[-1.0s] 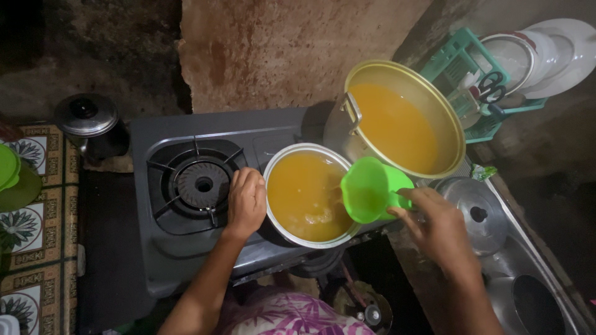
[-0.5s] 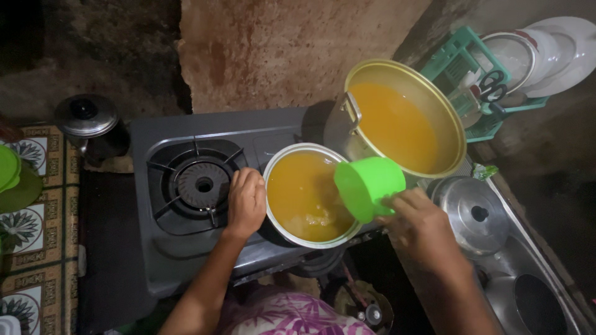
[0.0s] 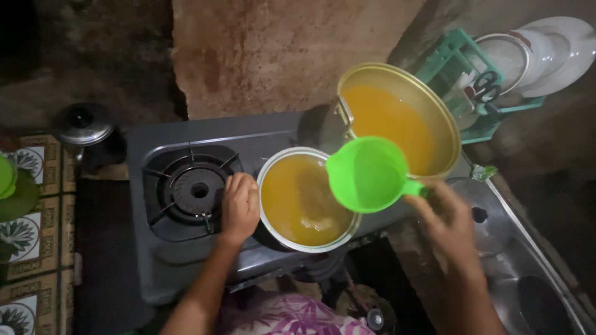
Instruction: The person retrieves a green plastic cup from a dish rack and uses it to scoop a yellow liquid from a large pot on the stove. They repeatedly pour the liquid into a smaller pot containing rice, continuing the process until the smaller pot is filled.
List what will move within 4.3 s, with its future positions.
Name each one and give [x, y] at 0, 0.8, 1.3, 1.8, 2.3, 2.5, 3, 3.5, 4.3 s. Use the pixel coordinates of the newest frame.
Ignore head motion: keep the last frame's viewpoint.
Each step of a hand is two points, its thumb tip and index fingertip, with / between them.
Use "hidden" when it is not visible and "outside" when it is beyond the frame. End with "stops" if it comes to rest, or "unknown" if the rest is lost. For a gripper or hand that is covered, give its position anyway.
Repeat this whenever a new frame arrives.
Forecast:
green plastic measuring cup: [369, 175] [413, 148] [398, 144] [423, 130] [373, 186] [372, 189] [372, 192] [373, 190] [360, 189]
right hand: [409, 198]/[410, 187] [416, 163]/[423, 151] [428, 150]/[428, 150] [467, 157]/[464, 151] [415, 208]/[416, 195] [404, 215]/[406, 206] [398, 216]/[403, 204] [394, 218]/[402, 206] [371, 225]/[380, 208]

